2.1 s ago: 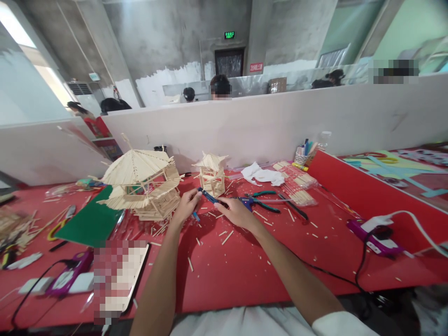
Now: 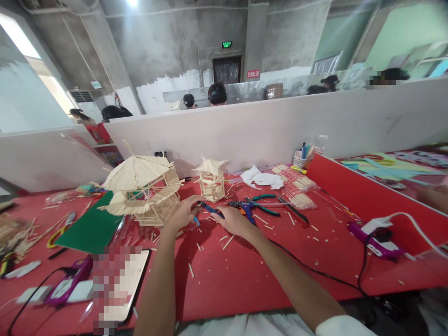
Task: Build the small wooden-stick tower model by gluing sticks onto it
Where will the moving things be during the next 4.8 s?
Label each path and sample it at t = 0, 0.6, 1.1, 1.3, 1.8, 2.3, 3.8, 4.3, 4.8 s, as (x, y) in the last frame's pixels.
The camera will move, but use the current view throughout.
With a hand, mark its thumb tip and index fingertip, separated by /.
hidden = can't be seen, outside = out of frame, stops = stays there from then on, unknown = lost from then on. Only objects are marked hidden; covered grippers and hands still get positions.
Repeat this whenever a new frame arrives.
blue-handled cutting pliers: (213, 211) (209, 216) (209, 218) (216, 218) (222, 225) (224, 236) (223, 232) stops
short wooden stick pieces: hidden hidden hidden hidden hidden (199, 197) (195, 183) stops
left hand: (197, 209)/(207, 200) (195, 211)/(207, 209) (195, 212)/(204, 208) (199, 210)/(206, 208) (203, 203)/(205, 205) (196, 195)/(195, 196) (197, 184)/(196, 184) stops
right hand: (212, 214)/(214, 214) (209, 218)/(216, 220) (209, 219)/(219, 222) (217, 222)/(227, 223) (221, 232)/(230, 222) (216, 233)/(226, 220) (221, 221)/(225, 212) stops

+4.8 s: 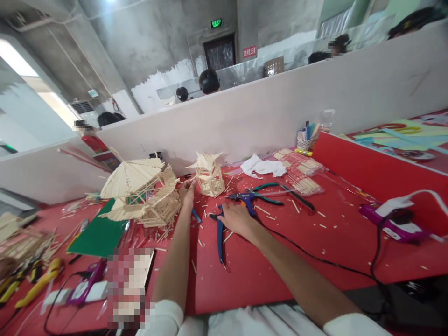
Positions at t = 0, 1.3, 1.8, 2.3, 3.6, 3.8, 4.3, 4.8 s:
short wooden stick pieces: (194, 178) (194, 178) (194, 178) hidden hidden hidden (212, 199) (212, 201)
right hand: (220, 217)/(225, 208) (220, 216)/(225, 208) (220, 216)/(225, 208) (220, 215)/(225, 208) (217, 203)/(213, 202) (216, 202)/(213, 201) stops

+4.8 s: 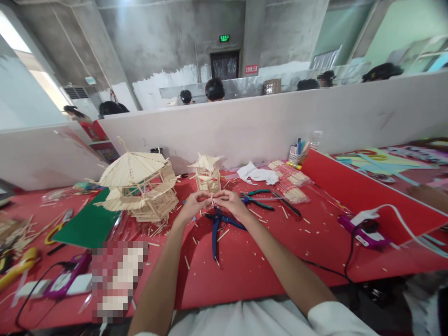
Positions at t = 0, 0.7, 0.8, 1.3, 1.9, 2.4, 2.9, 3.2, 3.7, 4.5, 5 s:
blue-handled cutting pliers: (218, 221) (218, 221) (218, 221) (218, 221) (218, 221) (218, 221) (218, 221) (218, 221) (218, 221) (218, 221) (224, 233)
short wooden stick pieces: (211, 199) (210, 199) (209, 200) hidden hidden (207, 207) (208, 206) (209, 206) (207, 203) (207, 205) hidden
left hand: (213, 200)/(213, 199) (213, 203)/(212, 203) (210, 201)/(208, 201) (200, 203)/(201, 202) (203, 205)/(202, 208) (208, 206)/(206, 207) (209, 206)/(206, 206) (209, 208)/(207, 208) (207, 206)/(205, 204) (209, 206)/(207, 206) (210, 207)/(207, 210)
right hand: (214, 201)/(216, 198) (212, 206)/(214, 200) (211, 207)/(212, 202) (208, 225)/(205, 228) (206, 220)/(205, 221) (210, 208)/(208, 210) (212, 209)/(211, 211) (213, 210)/(213, 212) (217, 202)/(216, 204) (213, 208)/(211, 209) (214, 220)/(214, 212)

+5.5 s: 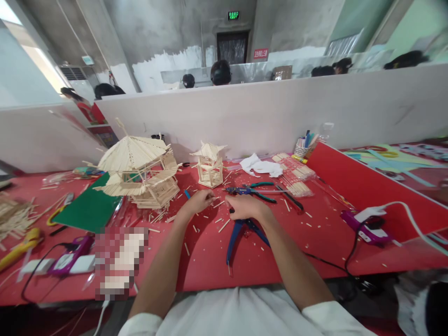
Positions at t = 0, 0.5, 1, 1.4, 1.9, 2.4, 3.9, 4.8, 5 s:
blue-handled cutting pliers: (239, 225) (245, 225) (241, 215) (237, 225) (243, 223) stops
left hand: (215, 199)/(214, 202) (218, 204)/(218, 204) (217, 206)/(219, 209) (214, 206)/(218, 209) (215, 206)/(215, 209) (221, 196)/(220, 197) (219, 191)/(217, 188) stops
right hand: (233, 216)/(229, 208) (237, 218)/(235, 212) (233, 205)/(229, 200) (228, 216)/(224, 212) (232, 215)/(229, 211) (221, 192)/(221, 192) (220, 189)/(221, 188) stops

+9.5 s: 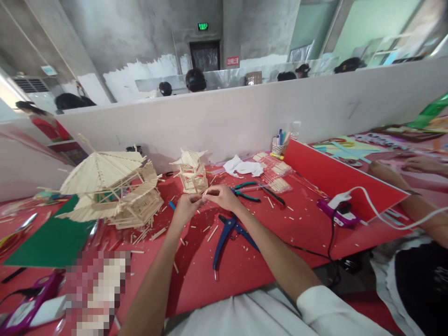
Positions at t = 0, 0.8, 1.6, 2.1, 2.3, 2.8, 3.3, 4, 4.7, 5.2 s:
blue-handled cutting pliers: (231, 225) (231, 225) (230, 227) (228, 234) (228, 230) (223, 199) (228, 191) (234, 181) (238, 182) (224, 188)
short wooden stick pieces: (204, 194) (203, 195) (196, 197) (193, 197) (195, 198) (194, 198) (192, 197) (210, 207) (222, 215) (221, 223)
left hand: (206, 200)/(207, 201) (206, 201)/(206, 201) (197, 201)/(198, 203) (195, 201)/(195, 204) (198, 202)/(196, 206) (198, 202)/(195, 205) (198, 202)/(195, 205) (213, 214)/(211, 216) (223, 217)/(223, 218) (222, 226)/(223, 227)
right hand: (204, 197)/(204, 200) (204, 198)/(203, 201) (217, 216)/(226, 203) (221, 231)/(221, 212) (220, 222)/(217, 204) (219, 188)/(213, 174) unknown

